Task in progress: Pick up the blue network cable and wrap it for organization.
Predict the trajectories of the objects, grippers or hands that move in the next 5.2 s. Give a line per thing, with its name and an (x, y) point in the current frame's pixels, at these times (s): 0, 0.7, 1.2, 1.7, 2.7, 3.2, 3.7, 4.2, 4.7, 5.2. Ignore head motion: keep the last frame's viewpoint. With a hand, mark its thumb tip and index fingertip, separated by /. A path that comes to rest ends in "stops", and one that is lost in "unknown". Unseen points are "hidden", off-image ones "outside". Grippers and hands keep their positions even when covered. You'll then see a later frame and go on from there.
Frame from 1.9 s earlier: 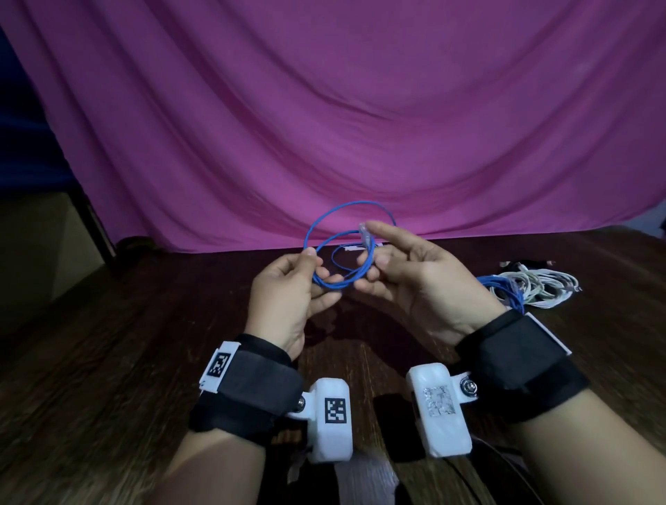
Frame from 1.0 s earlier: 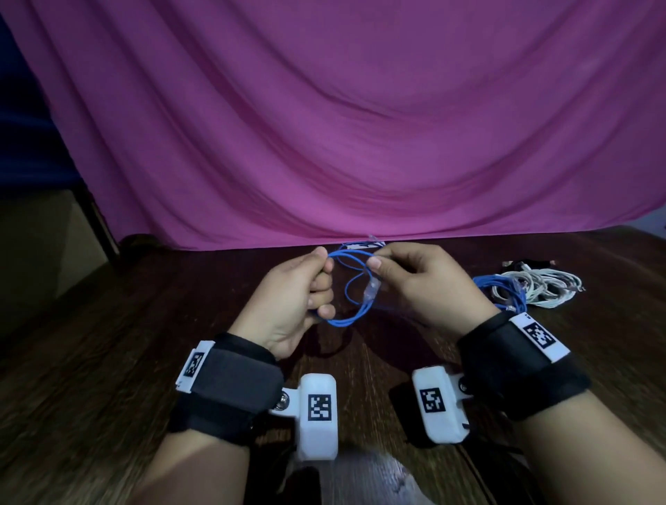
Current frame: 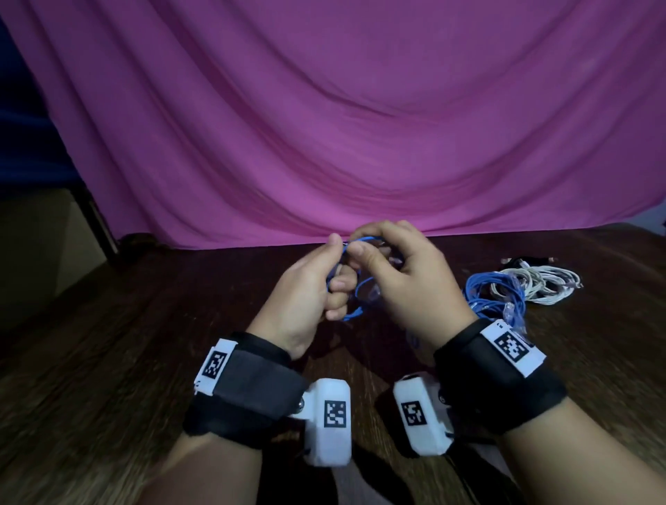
blue network cable: (356, 279) (310, 253) (278, 264) (345, 283) (282, 252) (331, 276) (322, 268) (259, 244) (312, 250) (339, 254)
left hand: (336, 234)/(358, 263) (281, 224)/(285, 241) (240, 230)/(254, 233) (328, 249)/(337, 282) (246, 222)/(254, 235) (326, 251)/(337, 272) (299, 227)/(306, 248) (223, 225)/(229, 233) (274, 230)/(284, 241) (307, 241)/(320, 254)
right hand: (355, 247)/(352, 243) (359, 254)/(356, 272) (330, 312)/(316, 300) (334, 277)/(354, 254) (334, 302)/(360, 320) (350, 258)/(357, 260) (383, 231)/(380, 259) (374, 288)/(379, 306) (382, 249)/(370, 256) (374, 245)/(363, 243)

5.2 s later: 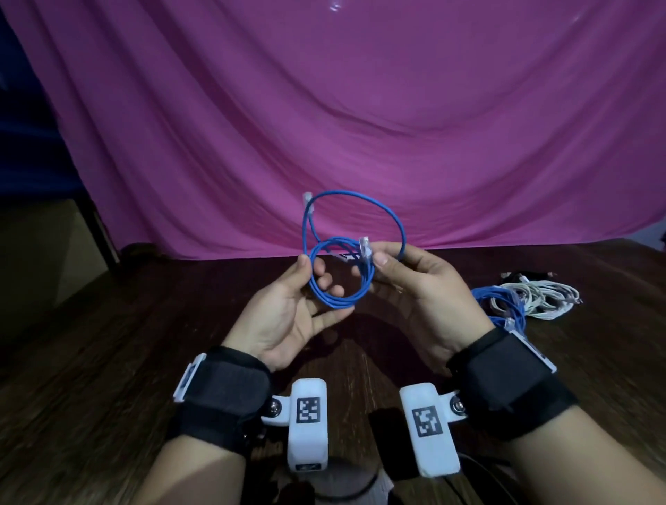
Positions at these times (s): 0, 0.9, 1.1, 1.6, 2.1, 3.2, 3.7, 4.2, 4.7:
blue network cable: (341, 269) (329, 263) (367, 288) (344, 276) (322, 266) (330, 251) (307, 263) (339, 294) (323, 303)
left hand: (309, 255)/(322, 268) (298, 244)/(309, 265) (340, 267)/(349, 281) (315, 252)/(337, 269) (290, 244)/(309, 261) (299, 248)/(317, 259) (277, 246)/(296, 256) (329, 262)/(337, 288) (302, 262)/(310, 286)
right hand: (376, 260)/(365, 257) (389, 266)/(372, 265) (378, 266)/(359, 266) (359, 277)/(347, 266) (349, 297)/(361, 306) (375, 273)/(378, 272) (345, 289)/(353, 264) (351, 279)/(354, 282) (386, 270)/(381, 268)

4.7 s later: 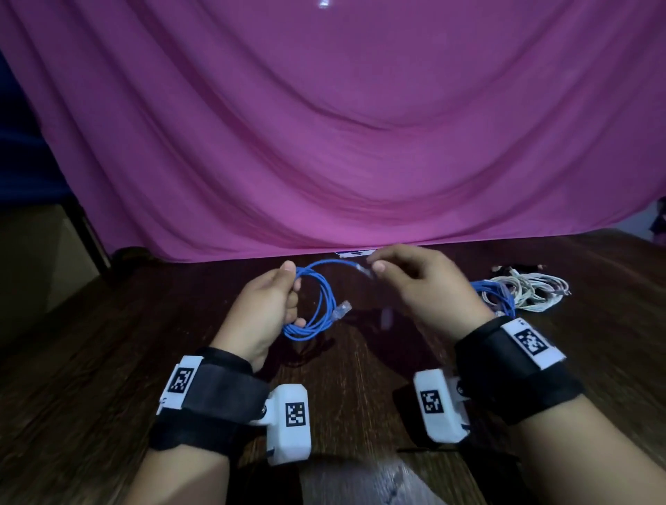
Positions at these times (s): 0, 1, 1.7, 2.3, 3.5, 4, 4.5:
blue network cable: (312, 302) (341, 322) (337, 306) (316, 304) (334, 273) (316, 278) (322, 281)
left hand: (291, 261)/(299, 285) (329, 272)/(338, 298) (318, 262)/(327, 288) (302, 272)/(312, 286) (305, 258)/(316, 264) (290, 256)/(305, 264) (292, 254)/(308, 262)
right hand: (374, 267)/(369, 266) (373, 262)/(366, 267) (330, 316)/(334, 299) (359, 299)/(370, 307) (370, 261)/(353, 259) (335, 277)/(328, 279) (330, 285)/(331, 278)

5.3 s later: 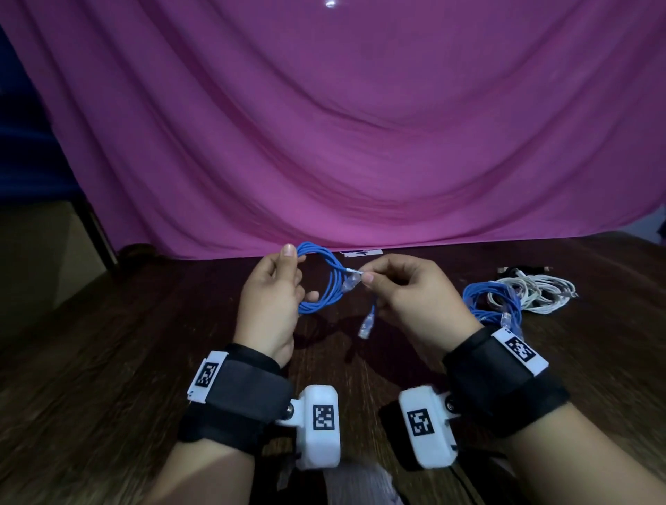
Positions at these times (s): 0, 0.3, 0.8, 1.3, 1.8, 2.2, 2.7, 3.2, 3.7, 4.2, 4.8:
blue network cable: (319, 278) (336, 274) (350, 275) (343, 270) (352, 279) (357, 268) (344, 297) (380, 278) (371, 295) (436, 339) (490, 328)
left hand: (286, 246)/(305, 257) (305, 251)/(320, 258) (326, 262)/(336, 266) (317, 259)/(324, 263) (327, 265)/(340, 263) (351, 267)/(345, 261) (348, 307)/(351, 296) (355, 267)/(364, 271) (357, 281)/(360, 286) (433, 330)/(417, 299) (491, 369)/(477, 280)
right hand: (365, 276)/(359, 281) (370, 273)/(366, 270) (382, 276)/(370, 267) (357, 278)/(361, 258) (358, 302)/(348, 278) (356, 289)/(351, 269) (344, 288)/(347, 286) (398, 237)/(396, 260) (379, 262)/(379, 276) (436, 304)/(444, 310) (498, 282)/(498, 281)

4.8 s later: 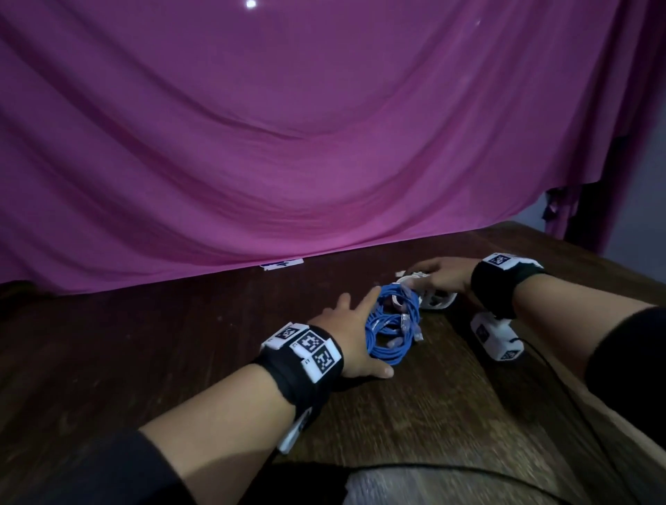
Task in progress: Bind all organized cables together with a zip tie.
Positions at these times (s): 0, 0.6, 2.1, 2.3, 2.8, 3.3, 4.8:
blue network cable: (389, 333) (246, 380) (225, 390) (225, 386) (180, 302) (209, 284) (253, 309)
blue network cable: (391, 342) (250, 390) (236, 399) stops
blue network cable: (398, 306) (273, 362) stops
coiled white cables: (429, 294) (326, 359) (315, 365) stops
black zip tie: (463, 470) (463, 470) (329, 264) (305, 284) (309, 297) (302, 304) (285, 289)
left hand: (393, 374)/(379, 286) (242, 420)/(263, 332) (214, 352)/(197, 368) (237, 380)/(221, 392) (188, 285)/(194, 303) (218, 279)/(224, 284) (227, 290)/(233, 282)
right hand: (401, 284)/(404, 281) (289, 329)/(309, 320) (336, 263)/(335, 267) (310, 289)/(311, 296) (311, 292)/(310, 297) (306, 302)/(308, 311) (285, 266)/(270, 286)

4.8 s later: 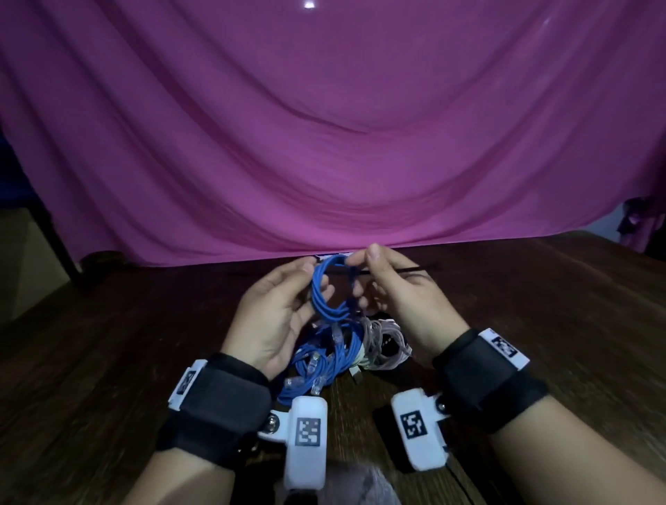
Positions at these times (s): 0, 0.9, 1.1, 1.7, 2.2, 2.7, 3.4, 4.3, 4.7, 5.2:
blue network cable: (335, 287) (381, 292) (385, 295) (384, 297) (374, 302) (381, 332) (402, 321) (400, 346) (382, 320) (412, 355)
blue network cable: (304, 375) (308, 372) (294, 349) (273, 233) (341, 288) (357, 329) (377, 315) (373, 338) (362, 317) (387, 340)
blue network cable: (323, 359) (323, 359) (323, 359) (323, 359) (323, 359) (323, 359) (324, 354) (326, 271) (337, 308) (379, 337)
black zip tie: (364, 272) (355, 254) (361, 258) (351, 269) (339, 275) (345, 270) (366, 253) (347, 281) (330, 267) (356, 269)
left hand: (310, 268)/(315, 261) (317, 409)/(302, 377) (299, 380)/(287, 364) (282, 242)/(282, 229) (312, 248)/(326, 257) (313, 218)/(329, 228) (328, 382)/(309, 370) (301, 249)/(327, 258) (313, 256)/(310, 252) (341, 269)/(330, 263)
right hand: (370, 249)/(351, 268) (396, 257)/(371, 259) (400, 259)/(375, 264) (393, 260)/(370, 270) (381, 255)/(360, 270) (366, 270)/(353, 295) (381, 260)/(383, 283) (364, 284)/(373, 309) (375, 257)/(356, 265) (364, 281)/(362, 302)

